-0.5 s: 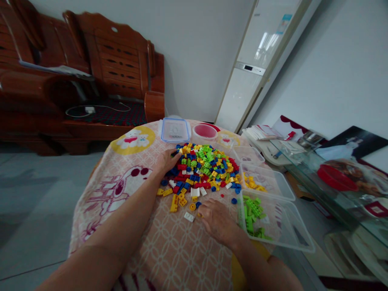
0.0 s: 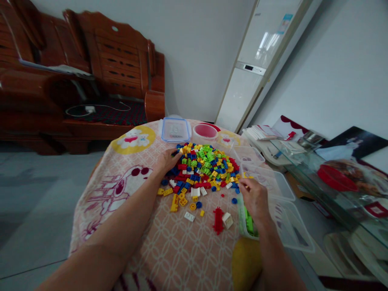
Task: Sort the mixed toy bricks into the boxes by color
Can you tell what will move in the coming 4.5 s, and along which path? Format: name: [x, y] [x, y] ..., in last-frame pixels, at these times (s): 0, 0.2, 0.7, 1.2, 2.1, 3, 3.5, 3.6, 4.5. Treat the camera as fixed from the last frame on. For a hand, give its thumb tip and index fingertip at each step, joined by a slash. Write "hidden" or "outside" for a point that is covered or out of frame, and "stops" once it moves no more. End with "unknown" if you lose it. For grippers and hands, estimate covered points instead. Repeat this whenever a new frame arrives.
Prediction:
tiny yellow brick: [202, 213] [202, 213] [202, 213] [220, 201] [251, 181] hidden hidden hidden hidden
small yellow brick: [195, 199] [195, 199] [195, 199] [195, 199] [195, 199] hidden hidden hidden [257, 180]
right hand: [240, 184]/[236, 184] [255, 181]/[251, 180] [219, 193]/[215, 195] [199, 214]/[200, 215] [252, 182]/[246, 179] [198, 206]/[191, 198] [199, 206]/[194, 207] [198, 207]/[194, 210] [258, 180]/[254, 178]

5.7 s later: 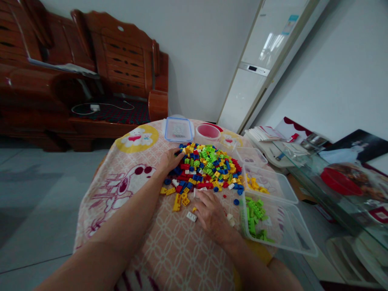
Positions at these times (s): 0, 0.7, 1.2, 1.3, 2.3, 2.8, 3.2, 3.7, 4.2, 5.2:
round yellow piece: [195, 209] [262, 186] hidden hidden hidden hidden hidden hidden hidden hidden
yellow brick: [186, 200] [186, 200] hidden hidden hidden [267, 182] hidden hidden hidden hidden
square yellow brick: hidden hidden hidden hidden [196, 196] [196, 196] [196, 196] [200, 194] [203, 192] hidden
right hand: [197, 208]/[193, 207] [257, 182]/[254, 180] [190, 209]/[181, 197] [182, 214]/[172, 202] [226, 188]/[220, 189] [265, 181]/[262, 181] [217, 193]/[212, 191] [194, 208]/[189, 202] [204, 201]/[199, 194] [203, 202]/[197, 191]

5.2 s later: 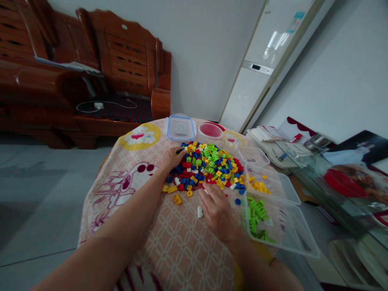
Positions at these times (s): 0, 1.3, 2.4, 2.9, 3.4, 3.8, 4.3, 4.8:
wide yellow brick: [178, 199] hidden [201, 194] [260, 180] hidden hidden hidden hidden
right hand: [204, 200]/[199, 190] [181, 210]/[176, 204] [203, 196]/[201, 194] [260, 180]/[259, 179] [205, 193]/[202, 195] [197, 196]/[193, 194] [195, 192]/[194, 197] [216, 180]/[210, 180]

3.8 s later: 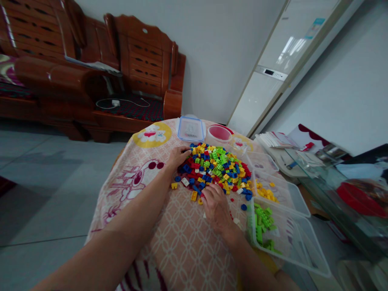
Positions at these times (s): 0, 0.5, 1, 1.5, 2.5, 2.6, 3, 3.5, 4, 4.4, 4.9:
yellow ring piece: [201, 201] [201, 201] [201, 201] [201, 201] [235, 190] [237, 189] [248, 185] hidden hidden hidden hidden
rectangular yellow brick: [194, 196] [194, 196] [194, 196] [194, 196] [194, 196] [194, 196] [194, 196] [194, 196] [194, 196] [206, 188] [269, 190]
right hand: [203, 197]/[200, 195] [202, 193]/[200, 198] [224, 183]/[218, 183] [262, 186]/[260, 184] [202, 202]/[200, 204] [203, 201]/[202, 203] [251, 186]/[249, 184] [225, 192]/[221, 189] [192, 209]/[187, 198] [205, 199]/[200, 195] [265, 187]/[263, 184]

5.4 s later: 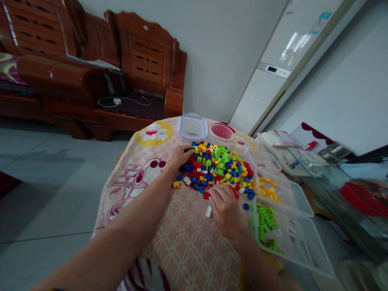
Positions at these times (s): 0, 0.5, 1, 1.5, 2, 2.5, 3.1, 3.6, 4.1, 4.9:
small yellow brick: [176, 184] [176, 184] [176, 184] [193, 192] [213, 200] [276, 199] hidden hidden hidden hidden
right hand: [212, 197]/[206, 194] [182, 202]/[178, 194] [188, 196]/[184, 191] [180, 187]/[177, 187] [218, 203]/[215, 197] [275, 200]/[273, 195] [249, 207]/[245, 204] [250, 197]/[247, 194] [264, 165]/[261, 162] [228, 193]/[221, 186]

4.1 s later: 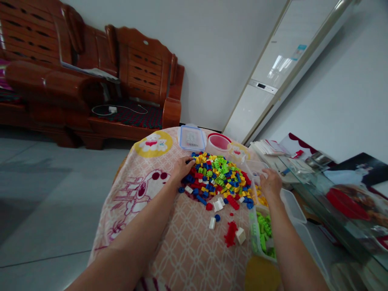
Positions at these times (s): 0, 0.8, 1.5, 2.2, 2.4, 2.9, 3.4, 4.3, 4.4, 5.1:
small blue brick: hidden [226, 201] [253, 180] [259, 171] stops
blue brick: hidden hidden hidden hidden hidden [206, 195] [227, 188] [256, 174] stops
blue brick: hidden hidden hidden hidden hidden hidden hidden hidden [212, 189] [233, 178]
right hand: [261, 174]/[258, 171] [229, 203]/[222, 196] [253, 181]/[253, 177] [221, 201]/[216, 202] [214, 199]/[209, 201] [207, 198]/[204, 198] [229, 188]/[226, 188] [214, 188]/[212, 185] [211, 190]/[210, 185] [231, 180]/[233, 182]

